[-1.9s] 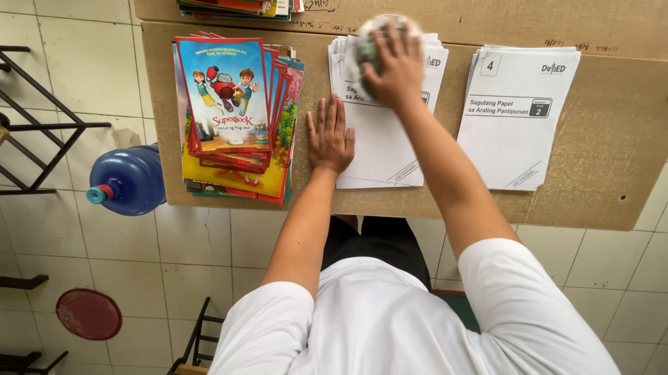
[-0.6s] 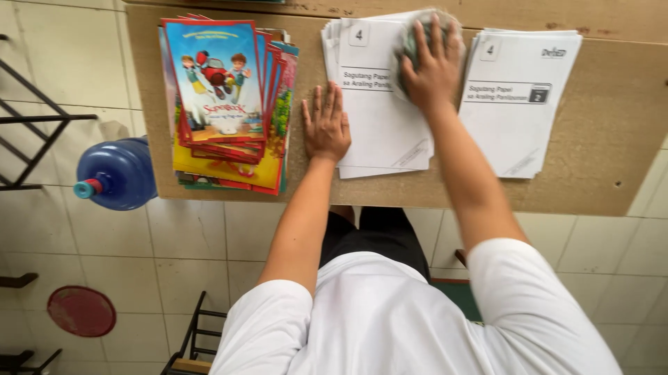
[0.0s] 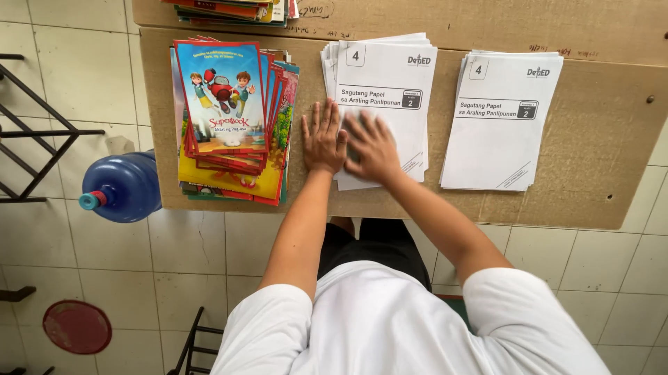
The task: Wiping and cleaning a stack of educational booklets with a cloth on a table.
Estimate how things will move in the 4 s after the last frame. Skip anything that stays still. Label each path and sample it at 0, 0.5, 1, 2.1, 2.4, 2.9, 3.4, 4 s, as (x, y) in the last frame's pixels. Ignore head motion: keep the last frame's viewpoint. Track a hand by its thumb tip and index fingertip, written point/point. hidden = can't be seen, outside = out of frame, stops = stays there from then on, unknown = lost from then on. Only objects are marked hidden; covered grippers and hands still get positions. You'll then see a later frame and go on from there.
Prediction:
grey-green cleaning cloth: (365, 144) (420, 69) (410, 135) (414, 143) (416, 148) (437, 166) (380, 144) (405, 60)
white Sagutang Papel booklet: (382, 112) (382, 103) (386, 109) (392, 116) (382, 133) (395, 145) (382, 129) (384, 108)
left hand: (345, 128)/(336, 101) (341, 127)/(337, 102) (346, 127)/(338, 102) (353, 119)/(350, 120) (356, 147)/(342, 129) (348, 134)/(338, 114) (340, 129)/(332, 107) (349, 126)/(333, 100)
right hand: (347, 148)/(341, 120) (397, 78)/(403, 44) (396, 140)/(399, 116) (409, 144)/(416, 127) (412, 144)/(417, 128) (418, 152)/(429, 144) (363, 154)/(370, 122) (377, 84)/(395, 50)

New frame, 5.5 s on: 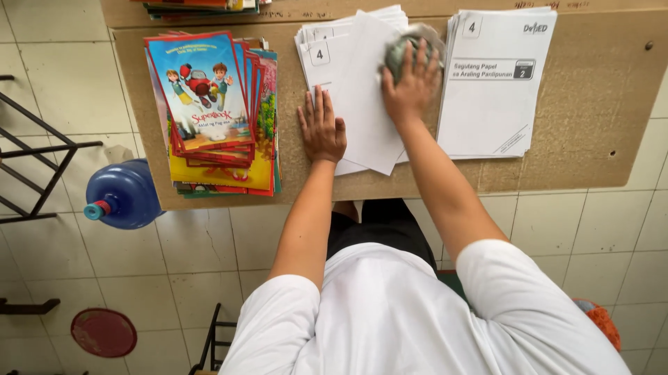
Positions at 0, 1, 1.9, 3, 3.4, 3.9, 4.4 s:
grey-green cleaning cloth: (411, 57) (387, 43) (373, 133) (400, 142) (414, 174) (377, 131) (399, 100)
white Sagutang Papel booklet: (376, 94) (381, 96) (382, 95) (356, 110) (425, 113) (406, 109) (399, 103)
left hand: (342, 120)/(326, 93) (337, 119)/(325, 93) (346, 121)/(323, 95) (395, 155)/(389, 116) (411, 167)/(391, 107) (354, 99)/(357, 99) (358, 93)/(356, 91)
right hand: (382, 77)/(402, 48) (360, 75)/(371, 38) (361, 157)/(359, 128) (400, 131)/(397, 126) (421, 170)/(410, 141) (385, 127)/(383, 113) (424, 95)/(423, 88)

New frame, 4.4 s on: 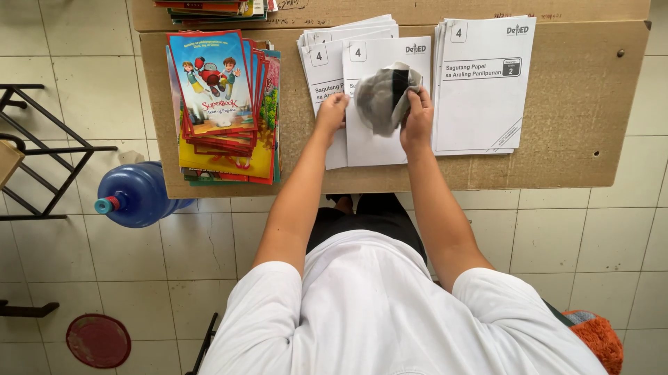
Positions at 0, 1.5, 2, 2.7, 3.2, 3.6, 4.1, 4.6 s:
grey-green cleaning cloth: (386, 97) (401, 44) (405, 115) (535, 107) (520, 109) (521, 108) (426, 114) (381, 112)
white Sagutang Papel booklet: (387, 102) (375, 91) (368, 92) (459, 91) (456, 97) (457, 99) (486, 89) (486, 89)
white Sagutang Papel booklet: (328, 89) (328, 89) (328, 89) (328, 89) (328, 89) (328, 89) (359, 96) (359, 93)
left hand: (351, 95)/(349, 94) (332, 87)/(337, 86) (332, 91)/(333, 86) (441, 100)/(435, 77) (440, 108)/(422, 94) (433, 110)/(421, 90) (332, 123)/(320, 114) (324, 126)/(315, 105)
right hand: (409, 91)/(408, 85) (367, 53)/(374, 26) (383, 125)/(385, 105) (517, 116)/(529, 103) (519, 120)/(523, 101) (516, 119)/(526, 98) (431, 127)/(427, 101) (370, 130)/(368, 105)

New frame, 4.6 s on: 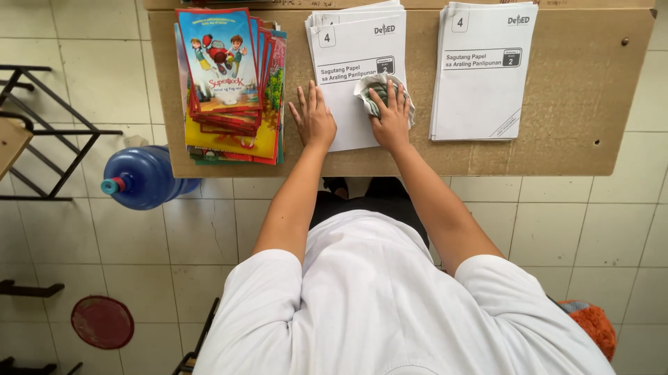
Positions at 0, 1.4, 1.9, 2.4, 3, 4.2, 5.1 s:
grey-green cleaning cloth: (382, 98) (356, 89) (355, 73) (358, 26) (366, 35) (371, 19) (339, 58)
white Sagutang Papel booklet: (360, 83) (363, 85) (371, 89) (372, 89) (375, 92) (370, 88) (368, 85)
left hand: (325, 111)/(317, 90) (331, 77)/(321, 58) (330, 77)/(326, 61) (329, 77)/(317, 56) (331, 76)/(324, 58) (331, 79)/(317, 55) (329, 79)/(312, 57)
right hand: (371, 116)/(369, 91) (332, 109)/(327, 86) (336, 90)/(333, 59) (341, 50)/(342, 17) (349, 57)/(353, 23) (348, 43)/(351, 11) (326, 77)/(316, 53)

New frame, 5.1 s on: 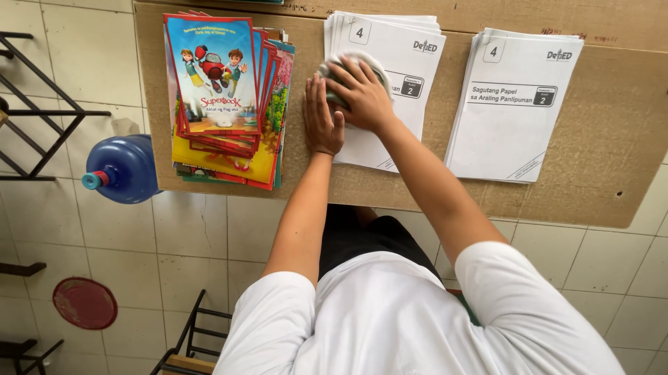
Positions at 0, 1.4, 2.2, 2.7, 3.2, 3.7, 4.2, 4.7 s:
grey-green cleaning cloth: (354, 83) (442, 117) (362, 36) (370, 110) (365, 31) (372, 122) (332, 46) (370, 126)
white Sagutang Papel booklet: (381, 94) (380, 97) (364, 91) (370, 82) (367, 84) (373, 79) (369, 82) (366, 81)
right hand: (337, 103)/(327, 75) (464, 106)/(453, 87) (337, 68)/(332, 35) (344, 140)/(335, 109) (340, 50)/(341, 16) (349, 143)/(338, 116) (316, 71)/(306, 41) (343, 148)/(339, 121)

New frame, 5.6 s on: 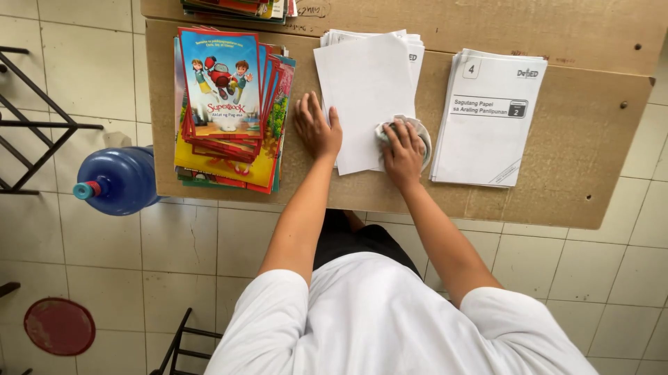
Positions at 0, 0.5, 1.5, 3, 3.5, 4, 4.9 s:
grey-green cleaning cloth: (404, 142) (383, 137) (377, 122) (484, 152) (505, 145) (491, 149) (376, 137)
white Sagutang Papel booklet: (367, 103) (372, 113) (373, 107) (426, 129) (453, 134) (471, 135) (471, 135)
left hand: (333, 112)/(313, 95) (349, 106)/(346, 99) (331, 105)/(338, 102) (388, 139)/(393, 117) (429, 141)/(421, 124) (384, 135)/(381, 123) (317, 131)/(317, 116)
right hand: (381, 147)/(381, 128) (384, 132)/(383, 116) (360, 140)/(363, 109) (464, 162)/(475, 156) (497, 159)/(504, 152) (480, 157)/(502, 141) (364, 154)/(375, 124)

